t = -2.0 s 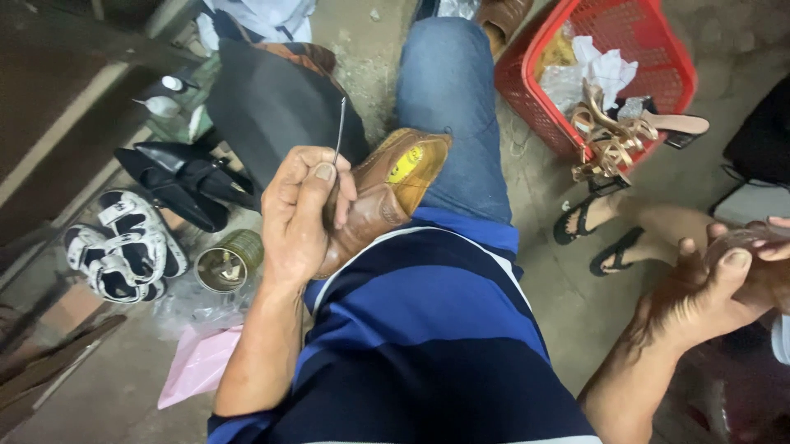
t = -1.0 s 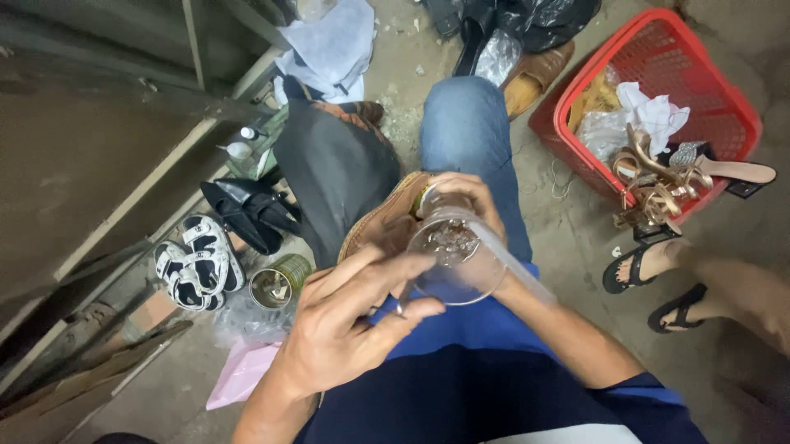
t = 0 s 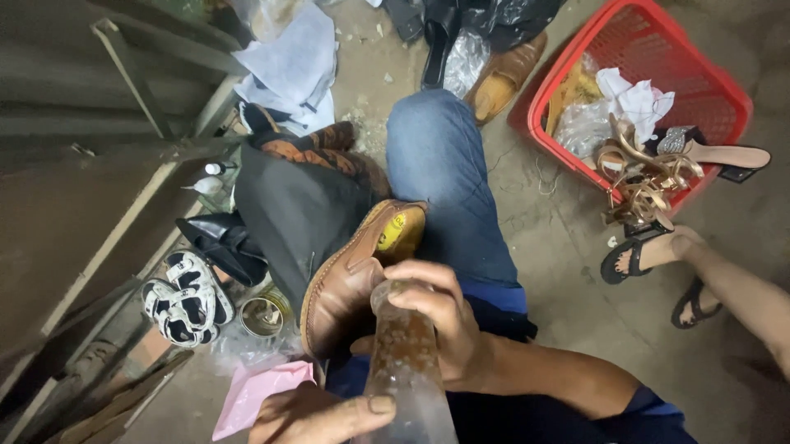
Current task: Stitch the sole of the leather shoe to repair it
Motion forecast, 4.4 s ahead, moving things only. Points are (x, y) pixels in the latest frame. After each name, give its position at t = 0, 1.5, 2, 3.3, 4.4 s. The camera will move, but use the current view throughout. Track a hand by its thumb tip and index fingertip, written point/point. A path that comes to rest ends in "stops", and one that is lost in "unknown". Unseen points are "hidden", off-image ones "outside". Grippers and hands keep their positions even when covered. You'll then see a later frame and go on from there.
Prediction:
stitching awl: hidden (381, 437) (386, 438) outside outside
clear plastic drink cup with straw: (405, 364) (415, 348) (420, 350) (426, 351) (431, 351)
left hand: (384, 397)/(392, 312) (399, 427)/(398, 378) (400, 423)/(404, 378) (379, 437)/(413, 389) (389, 425)/(421, 390)
right hand: (359, 352)/(398, 295) (362, 326)/(393, 269) (369, 325)/(398, 269) (366, 327)/(401, 272) (366, 327)/(406, 272)

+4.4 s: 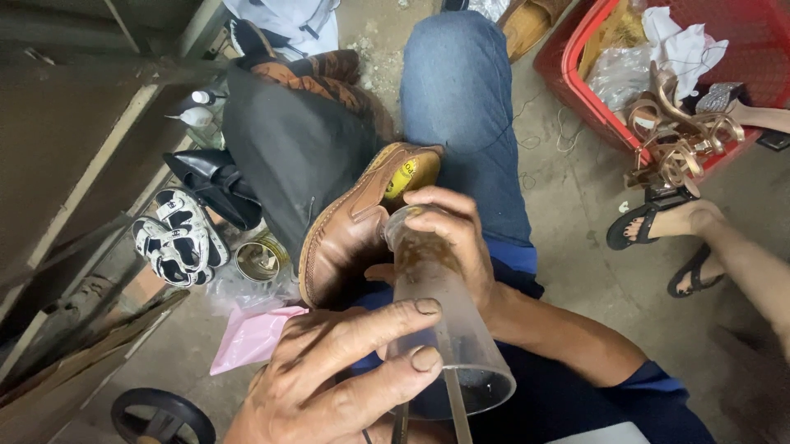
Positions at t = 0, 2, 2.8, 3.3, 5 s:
stitching awl: (401, 422) (396, 317) (332, 258) (279, 258) (466, 430)
clear plastic drink cup with straw: (442, 311) (392, 300) (622, 207) (638, 198) (688, 234)
left hand: (393, 389)/(432, 355) (443, 318)/(394, 227) (377, 263)/(356, 203) (318, 248)/(299, 206) (566, 393)/(566, 329)
right hand: (368, 279)/(417, 221) (500, 287)/(520, 209) (586, 179)/(655, 155) (592, 190)/(650, 179) outside

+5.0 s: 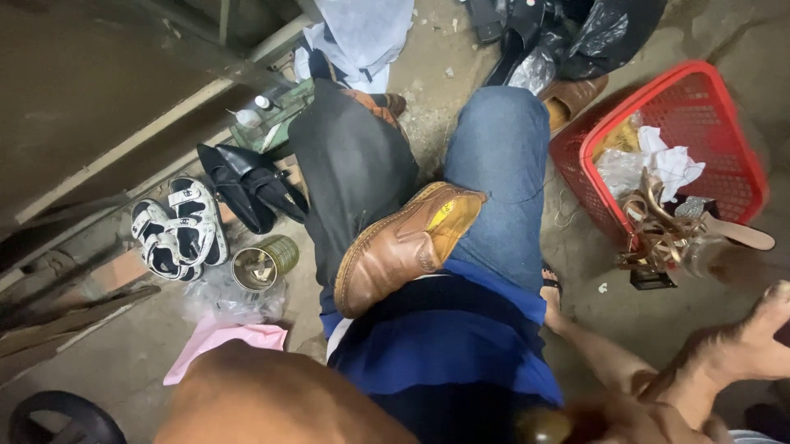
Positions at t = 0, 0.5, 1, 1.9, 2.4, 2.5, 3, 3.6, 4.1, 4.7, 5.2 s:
brown leather shoe with yellow insole label: (405, 247) (405, 247) (403, 256) (496, 213) (529, 206) (526, 209) (496, 209) (497, 205) (494, 206) (493, 204) (481, 208)
stitching awl: (543, 424) (329, 267) (325, 314) (300, 247) (361, 236) (360, 233) (315, 226) (290, 232) (294, 234) (361, 239) (336, 280)
thin dark thread: hidden hidden hidden hidden hidden hidden (378, 221) (361, 213) (358, 208) (374, 224) (371, 246)
left hand: (639, 394)/(647, 336) (356, 274)/(340, 265) (364, 314)/(350, 282) (340, 230)/(340, 212) (400, 238)/(397, 221) (397, 231)/(400, 227) (344, 225)/(350, 219) (320, 220)/(329, 211) (325, 215)/(323, 211) (363, 225)/(373, 225) (356, 281)/(359, 273)

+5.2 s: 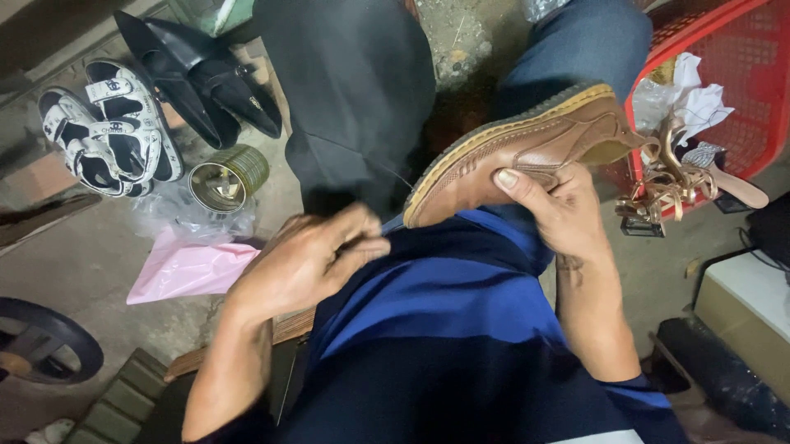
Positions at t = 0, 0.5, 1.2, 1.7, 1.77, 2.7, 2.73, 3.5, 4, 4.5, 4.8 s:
brown leather shoe with yellow insole label: (518, 154) (456, 181) (448, 178) (452, 176) (452, 176) (452, 176) (452, 176) (452, 180) (456, 182) (443, 178) (444, 177)
stitching awl: (346, 247) (253, 229) (77, 266) (184, 222) (220, 212) (286, 252) (288, 252) (311, 276) (349, 260) (253, 277) (313, 265)
thin dark thread: (389, 203) (328, 225) (258, 223) (356, 183) (369, 185) hidden hidden (340, 241) (339, 225) (338, 208) (356, 215)
left hand: (370, 248)/(375, 240) (289, 241)/(293, 255) (66, 227)/(107, 258) (204, 181)/(222, 198) (248, 181)/(265, 201) (325, 237)/(330, 225) (326, 237)/(330, 225) (321, 251)/(313, 246) (341, 225)/(354, 201) (292, 263)/(289, 261) (338, 250)/(344, 234)
right hand: (501, 170)/(494, 158) (453, 186)/(451, 192) (454, 193)/(453, 189) (535, 184)/(553, 206) (570, 179)/(580, 201) (581, 168)/(593, 149) (532, 186)/(540, 163) (370, 249)/(359, 202) (375, 242)/(377, 197) (366, 236)/(358, 199) (365, 234)/(360, 197)

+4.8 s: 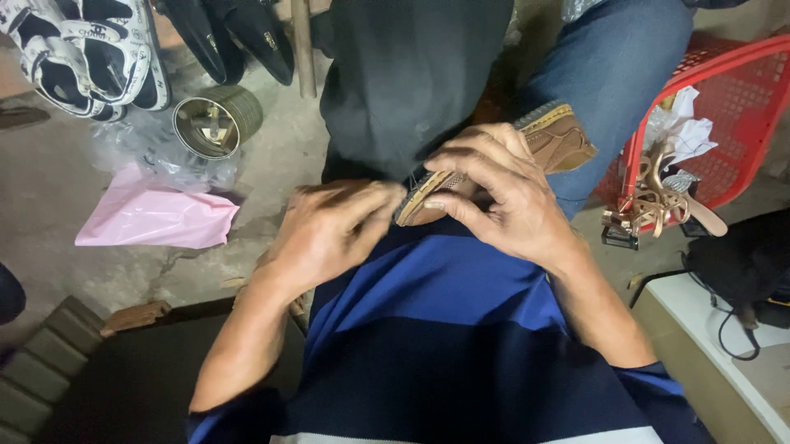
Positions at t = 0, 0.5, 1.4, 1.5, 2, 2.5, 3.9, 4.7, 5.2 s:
brown leather shoe with yellow insole label: (504, 158) (507, 159) (496, 157) (488, 160) (495, 168) (493, 169) (499, 161) (561, 179) (582, 182)
stitching awl: (358, 228) (396, 220) (379, 206) (377, 204) (367, 197) (355, 231) (367, 236) (439, 274) (483, 273)
thin dark thread: (410, 183) (405, 175) (339, 203) (327, 197) (398, 190) (397, 188) hidden hidden hidden
left hand: (386, 217)/(398, 200) (383, 177)/(403, 162) (54, 209)/(50, 219) (65, 191)/(51, 191) (375, 197)/(374, 179) (374, 213)/(381, 207) (395, 204)/(404, 201) (490, 237)/(499, 194) (526, 235)/(542, 196)
right hand: (428, 204)/(428, 163) (431, 202)/(434, 165) (431, 193)/(429, 162) (460, 191)/(458, 167) (526, 203)/(519, 184) (531, 212)/(533, 211) (538, 174)/(542, 188) (595, 178)/(579, 149) (576, 203)/(575, 158)

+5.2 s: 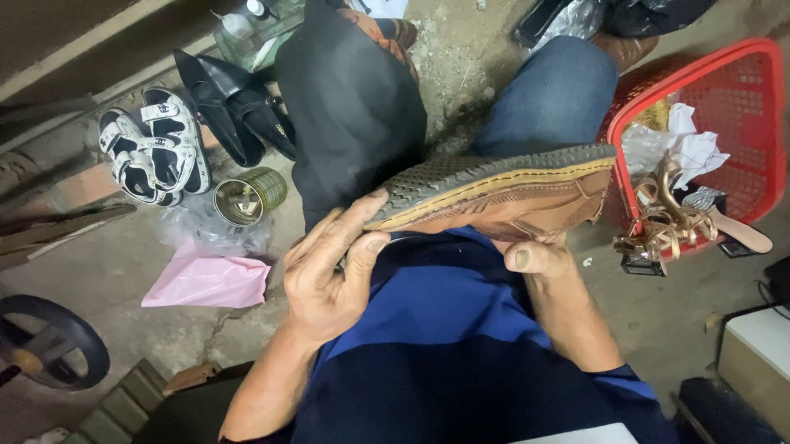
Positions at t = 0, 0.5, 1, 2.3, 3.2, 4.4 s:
brown leather shoe with yellow insole label: (494, 197) (509, 199) (473, 164) (456, 121) (461, 125) (455, 112)
stitching awl: (342, 261) (360, 274) (337, 224) (382, 213) (386, 195) (411, 170)
left hand: (378, 231)/(382, 198) (419, 238)/(392, 202) (383, 200)/(371, 170) (424, 203)/(391, 191) (378, 229)/(382, 192) (394, 201)/(405, 175)
right hand: (514, 220)/(504, 180) (498, 262)/(493, 204) (469, 197)/(418, 186) (438, 179)/(436, 193) (439, 182)/(430, 188) (449, 139)/(433, 145)

